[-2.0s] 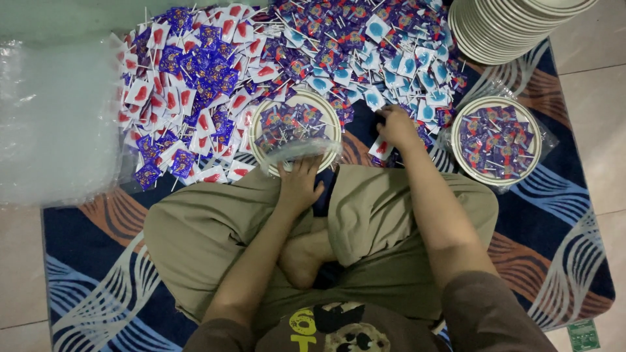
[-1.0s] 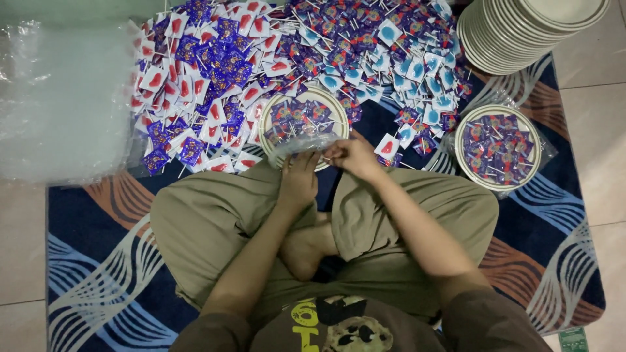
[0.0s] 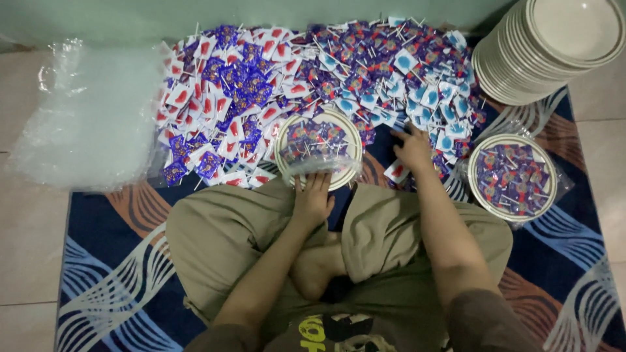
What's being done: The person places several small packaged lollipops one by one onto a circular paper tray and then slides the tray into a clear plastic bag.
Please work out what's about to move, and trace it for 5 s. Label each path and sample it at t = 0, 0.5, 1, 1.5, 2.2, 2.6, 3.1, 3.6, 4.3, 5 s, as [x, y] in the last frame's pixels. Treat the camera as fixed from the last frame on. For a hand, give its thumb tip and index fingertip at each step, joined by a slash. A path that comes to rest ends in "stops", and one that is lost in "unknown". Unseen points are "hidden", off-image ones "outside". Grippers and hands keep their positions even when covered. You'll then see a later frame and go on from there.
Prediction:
purple wrapped lollipop: hidden hidden hidden [341, 185] [330, 174] hidden hidden hidden hidden hidden
left hand: [333, 199]/[331, 172] [333, 199]/[332, 172] [333, 197]/[334, 171] [326, 186]/[329, 173] [336, 204]/[335, 180] [331, 202]/[329, 174] [333, 198]/[334, 167] [326, 188]/[328, 166] [329, 196]/[328, 169] [328, 197]/[329, 167]
right hand: [394, 147]/[391, 132] [399, 150]/[394, 135] [395, 143]/[390, 137] [344, 183]/[340, 175] [364, 158]/[358, 154] [392, 147]/[396, 131] [403, 143]/[404, 139] [348, 178]/[342, 170] [381, 146]/[379, 142] [408, 141]/[408, 138]

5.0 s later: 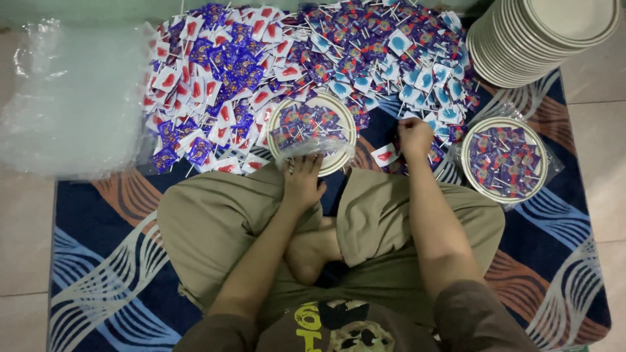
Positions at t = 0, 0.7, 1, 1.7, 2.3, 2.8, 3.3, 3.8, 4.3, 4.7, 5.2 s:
purple wrapped lollipop: hidden hidden [409, 121] [403, 122] [353, 143] [329, 159] hidden hidden hidden hidden hidden
left hand: [322, 184]/[322, 154] [315, 168]/[318, 154] [322, 176]/[324, 157] [327, 181]/[324, 154] [319, 180]/[325, 154] [323, 178]/[324, 154] [349, 172]/[340, 149] [316, 171]/[310, 161] [280, 172]/[284, 163] [276, 164]/[275, 160] [279, 171]/[279, 167]
right hand: [402, 127]/[401, 125] [334, 159]/[337, 151] [344, 155]/[343, 148] [401, 142]/[408, 118] [361, 144]/[357, 129] [334, 169]/[332, 154] [349, 166]/[348, 160] [357, 156]/[358, 142] [351, 160]/[351, 147] [351, 153]/[354, 148] [349, 163]/[349, 155]

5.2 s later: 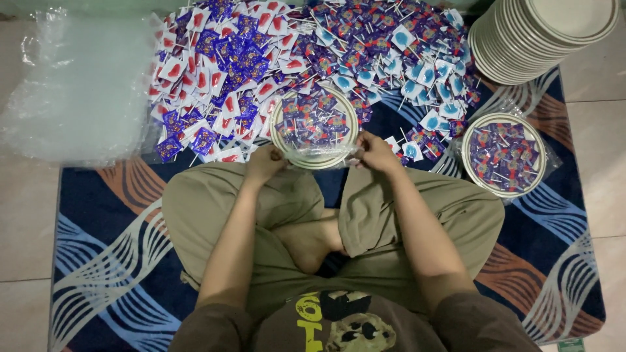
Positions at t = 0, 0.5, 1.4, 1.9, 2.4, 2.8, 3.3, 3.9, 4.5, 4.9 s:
clear plastic bag: [315, 137] [315, 141] [320, 141] [317, 141] [321, 141] [319, 141] [320, 139] [319, 138] [327, 149] [335, 158]
left hand: [282, 164]/[283, 160] [280, 154]/[278, 148] [291, 160]/[286, 156] [289, 167]/[288, 161] [306, 164]/[304, 160] [297, 164]/[295, 155] [297, 157]/[292, 150] [279, 151]/[278, 147] [300, 129]/[300, 132] [290, 127]/[282, 124]
right hand: [352, 157]/[352, 149] [356, 148]/[354, 145] [353, 156]/[356, 147] [353, 154]/[356, 138] [349, 154]/[349, 148] [343, 169]/[345, 162] [361, 140]/[357, 137] [361, 145]/[365, 145] [369, 148]/[368, 146] [382, 147]/[381, 139]

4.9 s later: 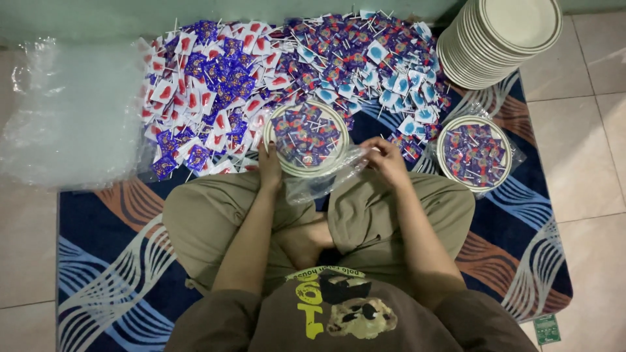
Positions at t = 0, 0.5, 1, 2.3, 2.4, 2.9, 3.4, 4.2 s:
round paper tray of lollipops: [306, 137] [265, 97] [255, 91] [233, 89] [231, 87] [221, 92] [209, 97] [208, 95]
clear plastic bag: [319, 168] [319, 136] [316, 120] [306, 116] [304, 117] [295, 118] [284, 121] [279, 122]
left hand: [272, 140]/[265, 136] [226, 119]/[223, 117] [221, 117]/[221, 115] [206, 118]/[199, 121] [204, 127]/[198, 130] [200, 135]/[190, 139] [189, 144]/[182, 148] [185, 140]/[180, 143]
right hand: [364, 155]/[363, 146] [371, 145]/[376, 140] [380, 119]/[386, 119] [313, 151]/[314, 143] [306, 164]/[308, 154] [302, 178]/[303, 172] [330, 154]/[323, 135] [306, 182]/[307, 178]

